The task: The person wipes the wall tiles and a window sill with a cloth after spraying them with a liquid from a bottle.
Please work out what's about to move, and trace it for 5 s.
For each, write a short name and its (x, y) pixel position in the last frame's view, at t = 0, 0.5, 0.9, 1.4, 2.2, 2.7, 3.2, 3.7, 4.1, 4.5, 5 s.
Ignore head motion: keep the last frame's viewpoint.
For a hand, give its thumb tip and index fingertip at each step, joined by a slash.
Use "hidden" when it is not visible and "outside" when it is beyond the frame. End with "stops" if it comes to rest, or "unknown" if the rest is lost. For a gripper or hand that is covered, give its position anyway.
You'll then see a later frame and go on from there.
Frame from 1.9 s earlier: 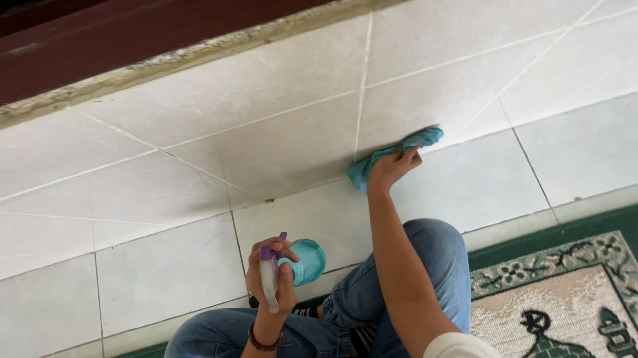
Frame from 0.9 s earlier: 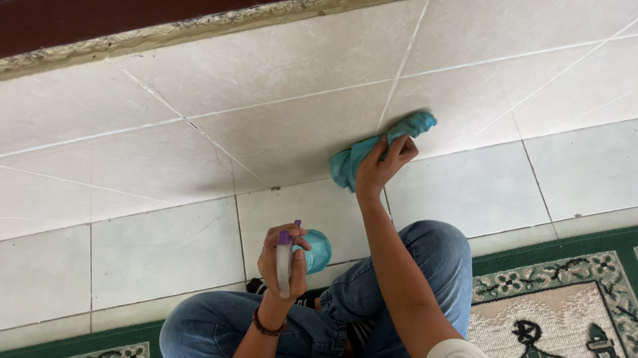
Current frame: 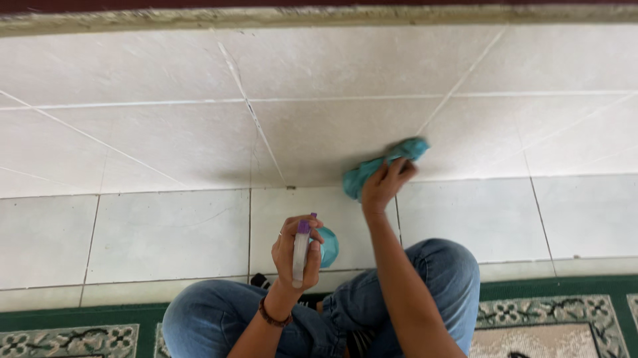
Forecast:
blue cleaning cloth: (384, 161) (376, 165) (413, 164) (424, 145) (369, 159) (429, 134) (414, 107) (340, 136) (333, 175) (313, 162) (390, 177)
blue spray bottle with purple nozzle: (312, 248) (312, 241) (311, 242) (313, 247) (311, 250) (315, 250) (303, 246) (266, 240) (259, 236) stops
left hand: (314, 237)/(313, 221) (316, 228)/(315, 215) (310, 231)/(309, 216) (308, 238)/(307, 220) (309, 239)/(308, 225) (314, 237)/(314, 223) (302, 234)/(300, 218) (272, 226)/(264, 208) (265, 221)/(256, 203) stops
right hand: (388, 164)/(401, 150) (376, 173)/(360, 163) (383, 173)/(376, 167) (426, 144)/(426, 135) (349, 163)/(329, 153) (423, 123)/(443, 119) (406, 116)/(413, 96) (347, 133)/(340, 124) (320, 181)/(306, 174) (315, 171)/(299, 160) (370, 186)/(355, 177)

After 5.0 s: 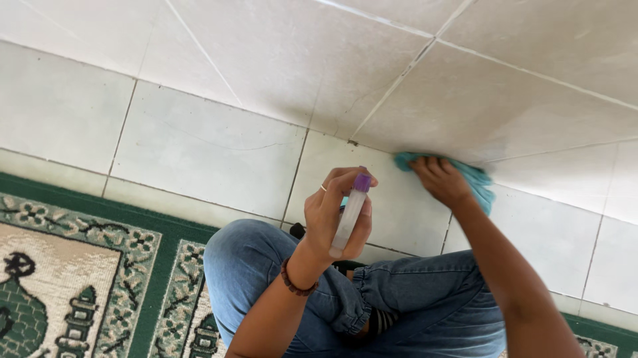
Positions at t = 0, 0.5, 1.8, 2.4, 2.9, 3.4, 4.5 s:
blue cleaning cloth: (452, 171) (439, 172) (426, 167) (493, 150) (502, 163) (465, 177) (461, 185)
blue spray bottle with purple nozzle: (351, 210) (361, 211) (375, 220) (370, 219) (379, 223) (377, 232) (377, 238)
left hand: (363, 200)/(363, 176) (373, 199)/(374, 177) (385, 209)/(390, 186) (383, 206)/(386, 189) (384, 212)/(390, 196) (382, 213)/(389, 198) (386, 219)/(390, 205)
right hand: (425, 173)/(413, 159) (417, 173)/(410, 159) (401, 170)/(393, 157) (475, 156)/(478, 148) (480, 174)/(481, 168) (459, 182)/(453, 176) (436, 184)/(429, 172)

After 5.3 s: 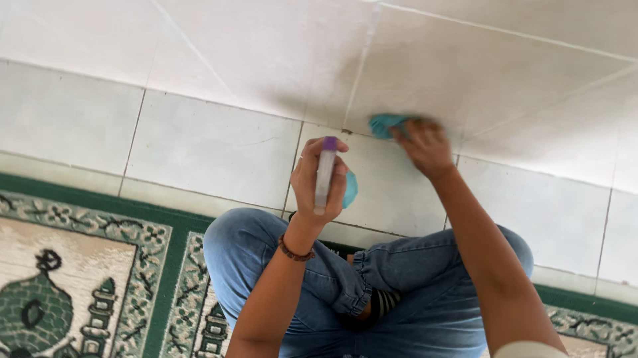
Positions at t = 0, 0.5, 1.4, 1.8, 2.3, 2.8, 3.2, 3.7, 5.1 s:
blue cleaning cloth: (399, 126) (389, 124) (424, 56) (390, 117) (404, 125) (426, 133) (467, 146) (471, 141) outside
blue spray bottle with purple nozzle: (331, 181) (324, 173) (327, 172) (327, 170) (331, 176) (341, 179) (341, 176) (340, 177) (353, 195)
left hand: (340, 162)/(337, 144) (337, 155)/(332, 136) (339, 156)/(334, 133) (339, 156)/(333, 135) (344, 160)/(341, 141) (350, 163)/(347, 144) (350, 163)/(347, 145) (346, 163)/(344, 144) (358, 179)/(359, 161)
right hand: (405, 137)/(393, 128) (379, 135)/(370, 125) (428, 60)/(428, 39) (402, 130)/(387, 118) (392, 136)/(386, 123) (411, 142)/(406, 133) (449, 150)/(449, 143) (462, 151)/(456, 140) outside

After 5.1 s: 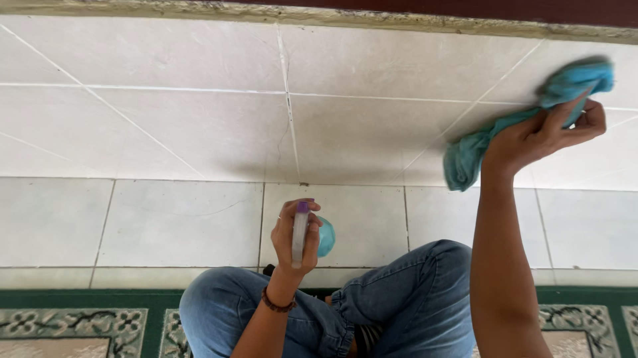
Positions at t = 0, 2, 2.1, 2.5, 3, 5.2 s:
blue cleaning cloth: (523, 117) (187, 93) (260, 103) (211, 48) (280, 93) (536, 148)
blue spray bottle with purple nozzle: (310, 235) (206, 236) (212, 235) (219, 230) (216, 232) (278, 250)
left hand: (312, 221)/(309, 205) (214, 224)/(192, 207) (221, 221)/(197, 205) (228, 220)/(204, 204) (225, 222)/(201, 206) (273, 236)/(273, 214)
right hand: (535, 122)/(557, 94) (211, 95)/(172, 68) (283, 118)/(272, 72) (219, 70)/(192, 31) (289, 96)/(272, 48) (545, 156)/(579, 136)

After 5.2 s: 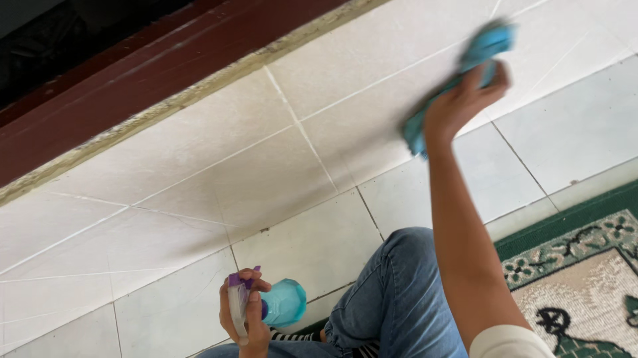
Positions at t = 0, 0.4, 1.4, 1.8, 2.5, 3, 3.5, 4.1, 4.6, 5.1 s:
blue cleaning cloth: (454, 85) (360, 125) (439, 56) (215, 201) (186, 295) (255, 276) (319, 281) (306, 243) (337, 275) (329, 279)
blue spray bottle with purple nozzle: (264, 303) (279, 294) outside outside (198, 335) (226, 313) (285, 314) (297, 306) (296, 288) (281, 297)
left hand: (253, 293)/(246, 273) (265, 288)/(258, 269) outside (112, 327)/(96, 325) (192, 309)/(167, 299) (246, 298)/(226, 275) (307, 305)/(282, 283) (307, 280)/(291, 261) (308, 268)/(290, 250) (291, 279)/(270, 267)
right hand: (468, 86)/(482, 55) (388, 108)/(406, 94) (418, 36)/(428, 7) (202, 183)/(206, 146) (399, 243)/(393, 221) (404, 246)/(401, 225) (477, 218)/(476, 202) (306, 261)/(298, 231) (333, 246)/(315, 243) (321, 253)/(308, 249)

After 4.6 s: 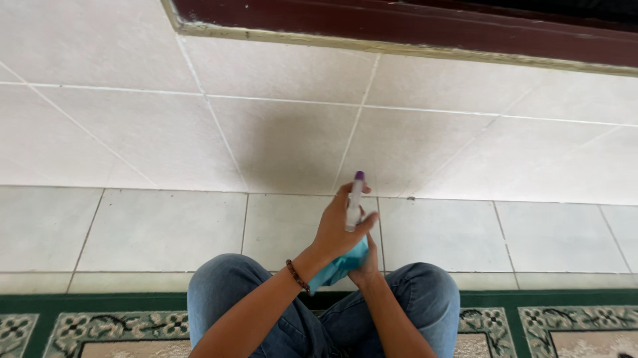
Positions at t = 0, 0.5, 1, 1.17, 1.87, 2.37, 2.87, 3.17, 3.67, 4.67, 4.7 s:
blue cleaning cloth: (351, 257) (336, 260) (401, 178) (447, 118) (451, 115) (399, 107) (295, 106) (421, 115) (331, 160) (326, 122) (321, 128)
blue spray bottle with purple nozzle: (347, 224) (331, 223) (321, 207) (309, 204) (287, 189) (283, 202) (285, 197) (283, 200) (276, 201) (287, 201) (287, 202)
left hand: (370, 210)/(362, 189) (351, 211)/(334, 195) (335, 195)/(326, 183) (321, 187)/(318, 180) (299, 175)/(289, 164) (295, 185)/(287, 173) (296, 183)/(289, 172) (294, 183)/(285, 172) (286, 185)/(277, 173) (295, 186)/(287, 173) (296, 187)/(288, 174)
right hand: (364, 227)/(345, 220) (342, 233)/(330, 226) (418, 171)/(417, 172) (436, 120)/(452, 114) (449, 116)/(467, 106) (414, 98)/(425, 94) (290, 102)/(280, 86) (432, 97)/(450, 82) (284, 155)/(272, 144) (326, 127)/(319, 114) (326, 125)/(319, 113)

